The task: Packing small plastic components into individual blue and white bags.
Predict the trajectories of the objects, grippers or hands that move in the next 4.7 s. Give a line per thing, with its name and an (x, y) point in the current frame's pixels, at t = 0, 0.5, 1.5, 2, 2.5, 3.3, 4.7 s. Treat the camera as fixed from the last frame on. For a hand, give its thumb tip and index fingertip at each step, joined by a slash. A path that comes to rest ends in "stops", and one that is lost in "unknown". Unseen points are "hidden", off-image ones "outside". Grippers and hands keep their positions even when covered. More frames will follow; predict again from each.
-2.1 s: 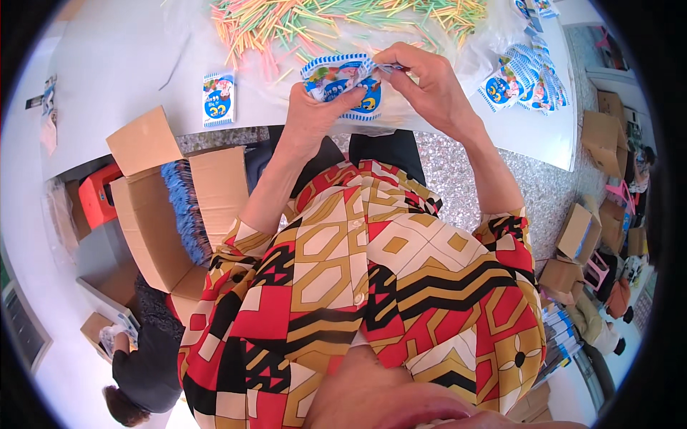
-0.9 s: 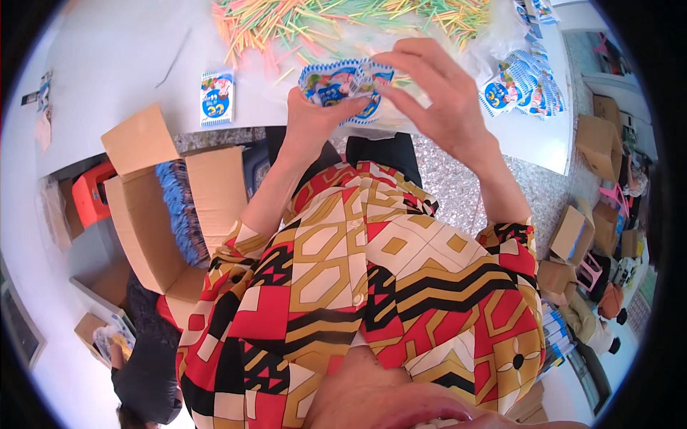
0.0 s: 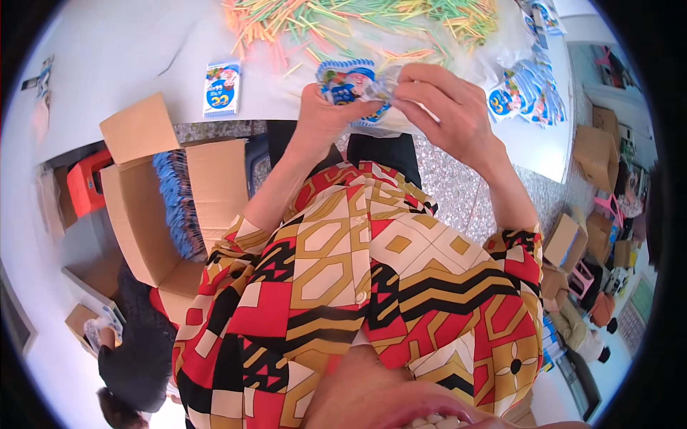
stack of empty blue and white bags: (341, 82) (334, 105) (235, 122) (242, 118) (263, 103) (333, 62) (352, 61)
blue and white bag: (375, 99) (357, 107) (251, 110) (266, 107) (300, 93) (390, 68) (408, 78)
bunch of yellow and green straws: hidden hidden hidden hidden (396, 11) (471, 41) (435, 23)
left hand: (377, 103)/(371, 85) (366, 121)/(364, 107) (276, 119)/(253, 94) (284, 118)/(261, 93) (306, 106)/(285, 80) (376, 77)/(368, 58) (393, 85)/(386, 64)
right hand: (402, 98)/(404, 87) (378, 108)/(378, 100) (344, 18)/(347, 13) (342, 14)/(345, 8) (382, 13)/(379, 12) (430, 26)/(434, 14) (423, 35)/(415, 32)

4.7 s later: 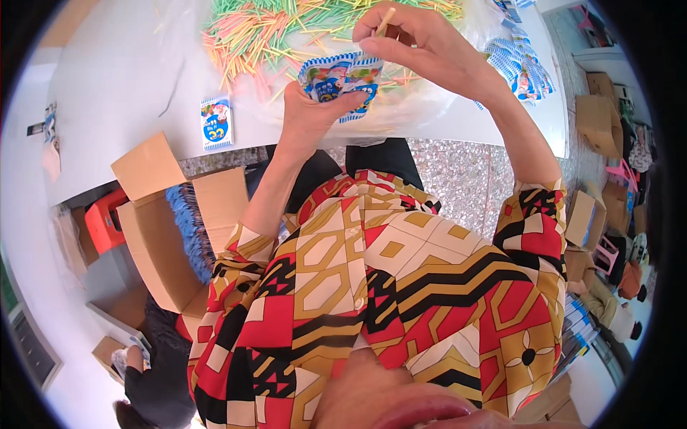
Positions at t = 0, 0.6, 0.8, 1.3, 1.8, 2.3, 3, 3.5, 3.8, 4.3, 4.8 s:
stack of empty blue and white bags: (323, 78) (329, 74) (331, 73) (324, 68) (338, 86) (352, 81) (311, 86) (306, 89) (310, 97) (291, 108) hidden
blue and white bag: (362, 86) (374, 82) (375, 85) (381, 75) (484, 93) (473, 91) stops
blue and white bag: hidden hidden hidden hidden hidden hidden (350, 91) (346, 92) (342, 106) (329, 105) hidden
bunch of yellow and green straws: (383, 26) (399, 39) (380, 39) hidden hidden hidden hidden hidden hidden hidden hidden
left hand: (364, 94)/(356, 75) (371, 93)/(361, 67) (374, 94)/(366, 68) (366, 87)/(355, 59) (359, 91)/(357, 80) (373, 86)/(374, 81) (350, 96)/(344, 80) (346, 99)/(336, 84) (343, 108)/(335, 93) (331, 115)/(321, 97) unknown
right hand: (373, 41)/(368, 39) (387, 15)/(356, 23) (386, 40)/(354, 22) (415, 49)/(407, 36) (492, 96)/(490, 93) (479, 78)/(487, 67) (364, 81)/(368, 75) (367, 85)/(363, 67) (362, 112)/(359, 104) (354, 74)/(349, 68) outside

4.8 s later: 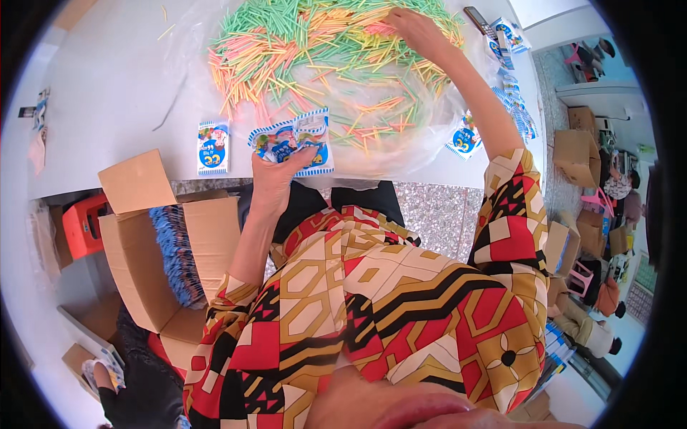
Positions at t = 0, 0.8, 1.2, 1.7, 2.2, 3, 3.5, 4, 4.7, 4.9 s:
stack of empty blue and white bags: hidden hidden (292, 140) (311, 130) (314, 130) (314, 133) (311, 129) (324, 128) (333, 131) (334, 133)
blue and white bag: hidden hidden (340, 147) (353, 141) (359, 149) (358, 154) (358, 148) (405, 137) (461, 134) (454, 137)
bunch of pink straws: hidden (387, 20) (400, 45) (384, 71) (376, 95) (375, 103) (360, 111) hidden hidden hidden
right hand: (395, 31)/(383, 18) (400, 20)/(400, 19) (399, 37)/(390, 41) (390, 48)/(363, 58) (381, 77)/(358, 80) (367, 110)/(347, 104) (391, 109)/(364, 87) (435, 128)/(431, 116) (480, 135)/(479, 132) (475, 135)/(478, 130)

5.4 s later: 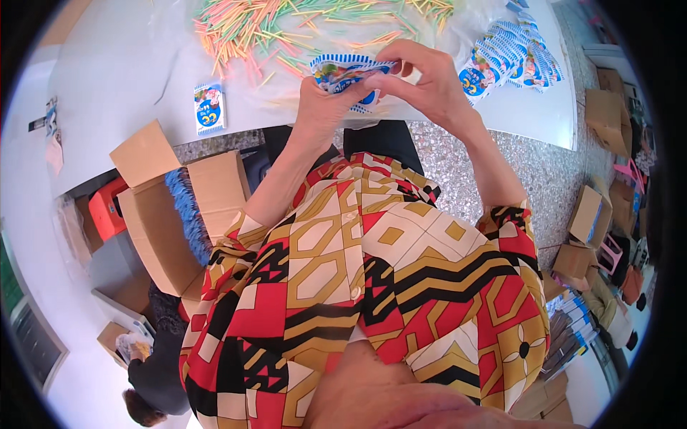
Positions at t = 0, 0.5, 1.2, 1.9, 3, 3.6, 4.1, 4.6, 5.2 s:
stack of empty blue and white bags: (335, 75) (317, 77) (307, 77) (267, 88) (274, 87) (273, 77) (293, 74) (297, 74) (291, 76)
blue and white bag: (366, 86) (354, 89) (348, 82) (306, 81) (316, 81) (318, 73) (337, 75) (339, 79) (341, 83)
bunch of yellow straws: hidden hidden hidden hidden outside (386, 15) (382, 9) (374, 45) (346, 35)
left hand: (369, 84)/(366, 70) (354, 86)/(354, 70) (347, 87)/(341, 70) (309, 89)/(296, 71) (317, 88)/(307, 70) (316, 79)/(306, 63) (336, 82)/(328, 65) (341, 82)/(335, 64) (340, 83)/(333, 58)
right hand: (381, 76)/(381, 63) (372, 69)/(369, 61) (367, 74)/(365, 40) outside outside (380, 18)/(380, 15) (374, 18)/(374, 5) (357, 54)/(343, 45) (368, 37)/(348, 8)

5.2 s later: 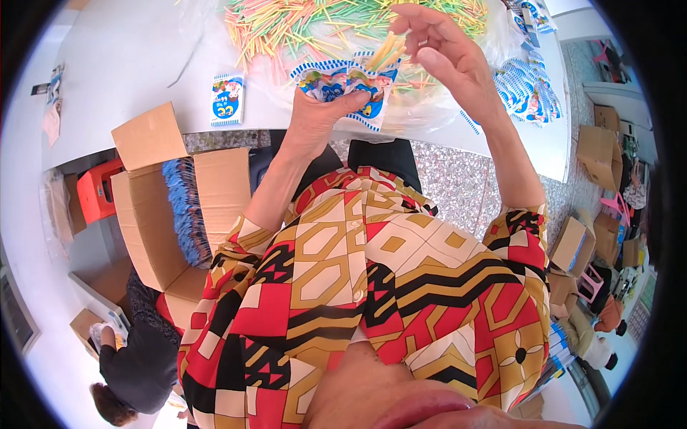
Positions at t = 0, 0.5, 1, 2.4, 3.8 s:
stack of empty blue and white bags: (321, 82) (326, 77) (351, 91) (369, 97) (317, 101)
blue and white bag: (370, 97) (391, 83) (434, 101) (484, 107) (484, 107)
blue and white bag: hidden hidden hidden (389, 100) (356, 97)
left hand: (367, 97)/(363, 72) (364, 90)/(361, 71) (376, 99)/(373, 88) (391, 109)/(390, 98) (358, 103)/(351, 91)
right hand: (406, 59)/(393, 30) (456, 83)/(447, 75) (459, 108)/(451, 101) (393, 98)/(395, 95) (370, 100)/(373, 85)

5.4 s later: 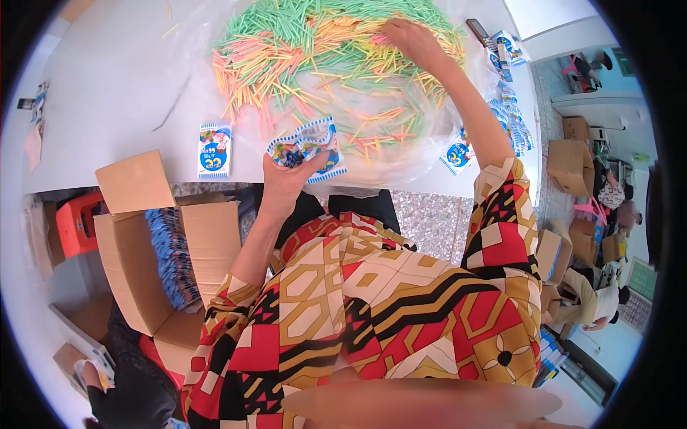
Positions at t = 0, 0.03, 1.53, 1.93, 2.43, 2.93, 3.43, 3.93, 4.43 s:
stack of empty blue and white bags: (287, 152) (286, 153) (288, 150) (286, 150) (305, 146) (310, 146) (309, 146) (313, 142) (306, 137)
blue and white bag: (321, 149) (321, 149) (325, 148) (323, 147) (338, 146) (344, 150) (343, 150) (341, 148) (343, 141)
bunch of pink straws: (380, 39) (380, 39) (388, 65) (375, 80) (399, 94) (390, 126) (384, 114) (349, 127) (349, 110)
left hand: (324, 157)/(320, 138) (324, 157)/(320, 138) (327, 156)/(322, 136) (326, 155)/(322, 135) (340, 152)/(337, 140) (343, 156)/(342, 144) (341, 153)/(340, 145) (343, 148)/(342, 140) (346, 145)/(342, 130)
right hand: (391, 38)/(382, 27) (390, 38)/(381, 27) (383, 66)/(386, 69) (366, 88)/(369, 87) (392, 85)/(393, 94) (371, 136)/(369, 132) (372, 124)/(368, 117) (356, 120)/(348, 118) (373, 106)/(356, 103)

